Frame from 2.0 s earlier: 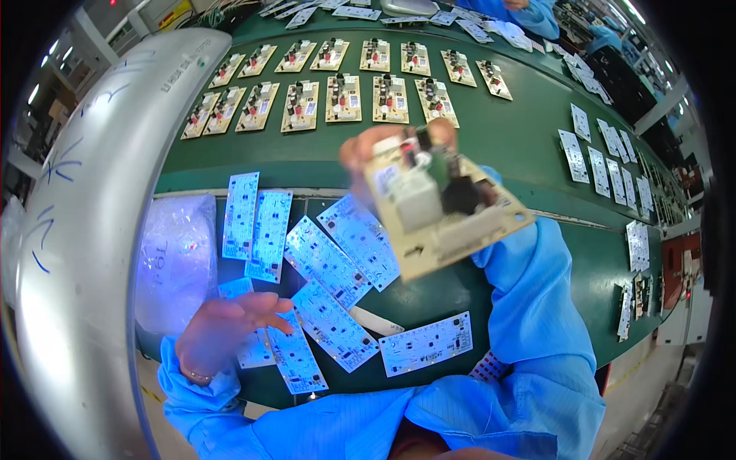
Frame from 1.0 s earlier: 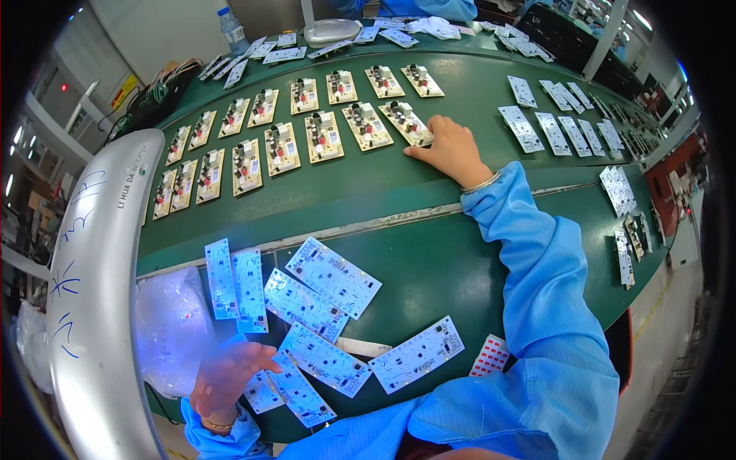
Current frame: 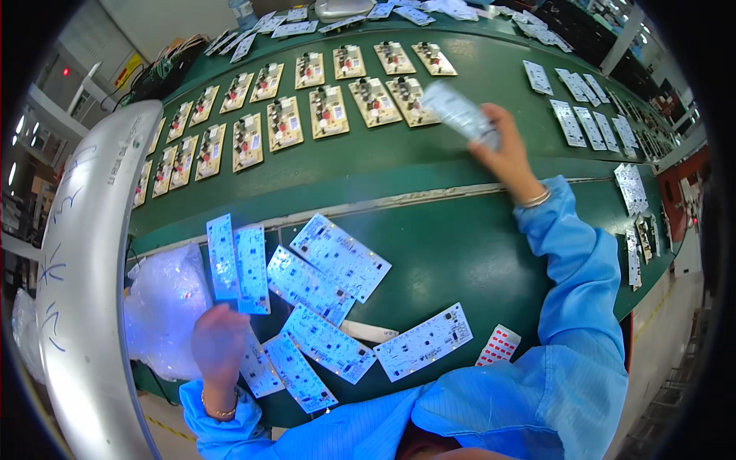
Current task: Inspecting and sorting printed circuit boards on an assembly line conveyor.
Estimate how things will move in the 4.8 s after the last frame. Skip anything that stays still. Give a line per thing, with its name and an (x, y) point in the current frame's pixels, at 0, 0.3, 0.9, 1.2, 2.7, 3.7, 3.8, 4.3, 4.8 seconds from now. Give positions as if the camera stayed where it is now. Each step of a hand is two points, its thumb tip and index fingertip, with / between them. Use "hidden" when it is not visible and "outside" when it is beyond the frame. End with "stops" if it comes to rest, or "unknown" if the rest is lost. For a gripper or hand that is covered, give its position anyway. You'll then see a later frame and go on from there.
circuit board, beige top and white underside: (460, 115) (225, 270) (197, 311) (200, 305) (231, 295) (239, 285) (237, 284) (225, 304) (218, 311)
left hand: (242, 342)/(228, 306) (264, 323)/(195, 271) (239, 338)/(149, 302) (241, 330)/(147, 312) (252, 332)/(174, 299) (186, 295)/(247, 276) (184, 297)/(249, 275) (185, 287)/(232, 289) (178, 286)/(231, 282)
right hand: (473, 144)/(483, 106) (301, 262)/(248, 215) (285, 285)/(229, 229) (284, 278)/(231, 222) (296, 289)/(253, 233) (295, 277)/(257, 220) (289, 279)/(257, 222) (290, 299)/(245, 249) (294, 301)/(245, 251)

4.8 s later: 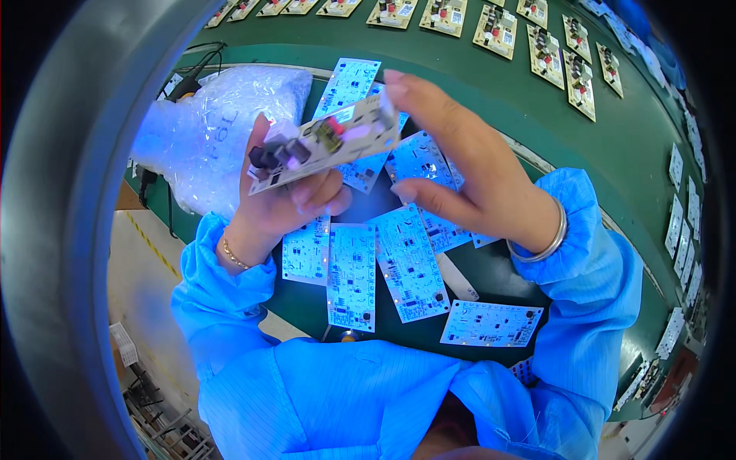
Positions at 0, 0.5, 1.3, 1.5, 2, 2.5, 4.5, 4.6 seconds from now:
circuit board, beige top and white underside: (325, 144) (360, 144) (385, 167) (513, 115) (631, 135) (610, 117) (608, 111) (608, 111)
circuit board, beige top and white underside: (674, 224) (674, 224) (674, 224) (674, 224) (674, 224) (674, 224) (381, 142) (381, 142)
left hand: (254, 116)/(334, 133) (249, 138)/(367, 154) (273, 144)/(377, 183) (277, 149)/(359, 194) (309, 182)/(354, 179) (312, 187)/(358, 180) (348, 195)/(234, 107) (346, 193)/(233, 106)
right hand: (406, 192)/(389, 97) (414, 176)/(411, 69) (444, 156)/(414, 94) (567, 126)/(543, 61) (632, 143)/(652, 151) (606, 153)/(626, 144) (442, 165)/(441, 79) (442, 165)/(443, 77)

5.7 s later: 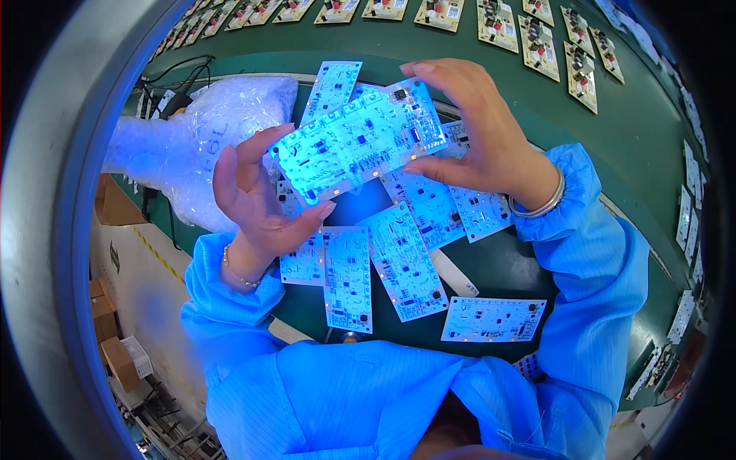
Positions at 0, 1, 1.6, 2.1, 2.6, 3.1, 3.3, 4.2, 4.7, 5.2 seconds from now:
circuit board, beige top and white underside: (359, 141) (360, 160) (364, 176) (365, 160) (584, 56) (621, 106) (607, 103) (595, 95) stops
circuit board, beige top and white underside: (683, 217) (683, 217) (683, 217) (683, 217) (683, 217) (683, 217) (683, 217) (686, 193) (409, 82) (353, 136)
left hand: (328, 200)/(218, 140) (218, 169)/(341, 147) (206, 194)/(361, 163) (235, 174)/(359, 181) (234, 177)/(323, 180) (258, 167)/(320, 167) (265, 169)/(315, 167) (269, 192)/(320, 173) (340, 185)/(293, 106) (334, 184)/(274, 110)
right hand: (415, 158)/(416, 74) (418, 168)/(408, 75) (429, 171)/(399, 89) (448, 119)/(397, 100) (636, 83)/(616, 66) (618, 127)/(638, 123) (610, 131)/(619, 124) (671, 190)/(690, 196) (434, 115)/(412, 39) (391, 161)/(346, 97)

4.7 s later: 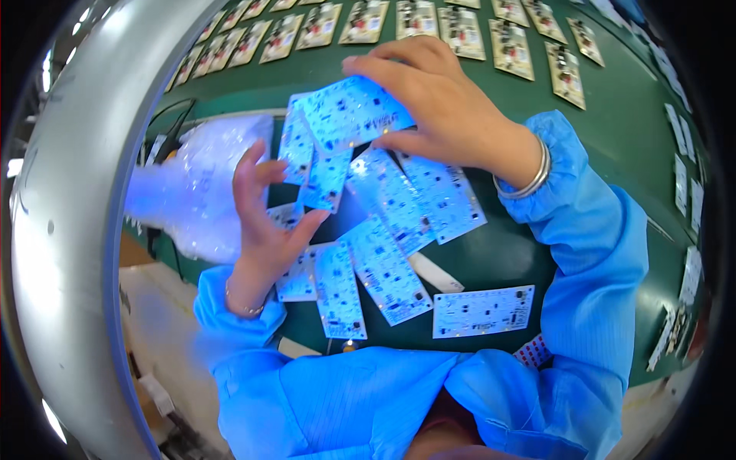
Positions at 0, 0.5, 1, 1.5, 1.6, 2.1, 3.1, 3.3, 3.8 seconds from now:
circuit board, beige top and white underside: (359, 113) (320, 171) (301, 171) (325, 165) (319, 176) (306, 211) (314, 203) (317, 199) (406, 169)
left hand: (323, 211)/(267, 150) (316, 212)/(249, 162) (297, 225)/(191, 193) (310, 224)/(269, 161) (315, 231)/(287, 164) (272, 252)/(310, 188) (239, 222)/(358, 188) (235, 210)/(361, 192) (270, 225)/(358, 261)
right hand: (394, 132)/(355, 70) (361, 183)/(306, 139) (391, 165)/(345, 93) (385, 195)/(351, 86) (378, 215)/(336, 99) (373, 243)/(320, 156) (389, 174)/(351, 127) (395, 178)/(356, 133) (457, 193)/(436, 135)

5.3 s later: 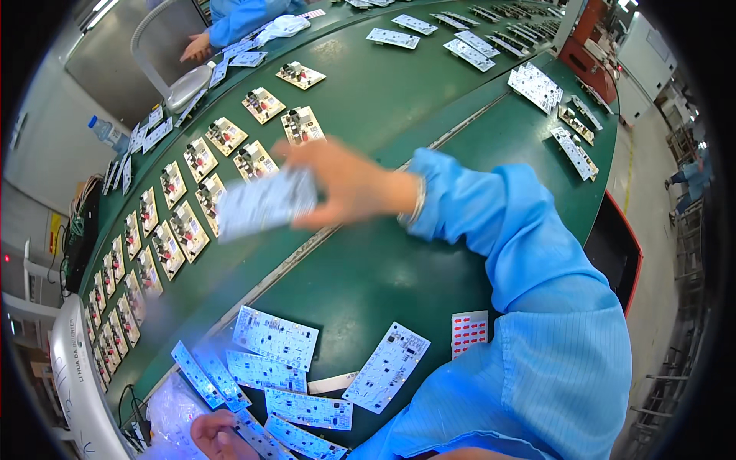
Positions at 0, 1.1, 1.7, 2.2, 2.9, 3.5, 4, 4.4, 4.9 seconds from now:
circuit board, beige top and white underside: (267, 204) (221, 400) (226, 404) (226, 397) (204, 387) (218, 401) (237, 403) (304, 108) (318, 118)
left hand: (220, 432)/(207, 417) (257, 418)/(181, 435) (255, 423)/(179, 421) (257, 422)/(180, 417) (196, 426)/(215, 391) (199, 427)/(224, 395) (198, 436)/(232, 403) (225, 445)/(240, 438) (225, 440)/(242, 440)
right hand: (303, 222)/(283, 156) (262, 354)/(201, 342) (264, 371)/(205, 338) (267, 366)/(205, 331) (248, 364)/(199, 350) (239, 358)/(203, 339) (259, 397)/(217, 377) (325, 118)/(321, 101) (335, 137)/(337, 109)

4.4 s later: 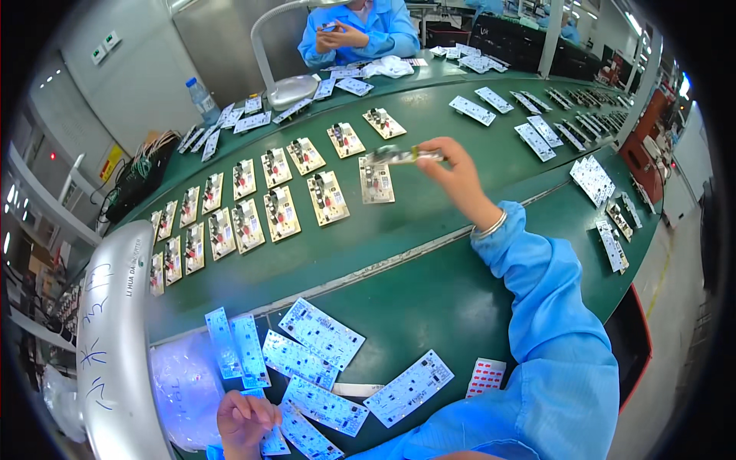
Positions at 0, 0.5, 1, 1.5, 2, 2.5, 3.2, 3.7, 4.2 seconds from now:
circuit board, beige top and white underside: (403, 155) (406, 166) (405, 171) (406, 169) (406, 168) (406, 169) (406, 167) (416, 165) (416, 165)
left hand: (231, 414)/(247, 414) (232, 410)/(247, 416) (234, 414)/(248, 418) (236, 414)/(248, 418) (236, 414)/(251, 419) (236, 411)/(253, 421) (245, 414)/(260, 420) (251, 412)/(267, 422) (259, 417)/(270, 418)
right hand: (416, 169)/(415, 153) (415, 187)/(422, 163) (414, 193)/(410, 164) (412, 192)/(413, 161) (412, 195)/(414, 172) (414, 195)/(414, 172) (413, 191)/(408, 164) (480, 112)/(452, 106) (511, 135)/(522, 118)

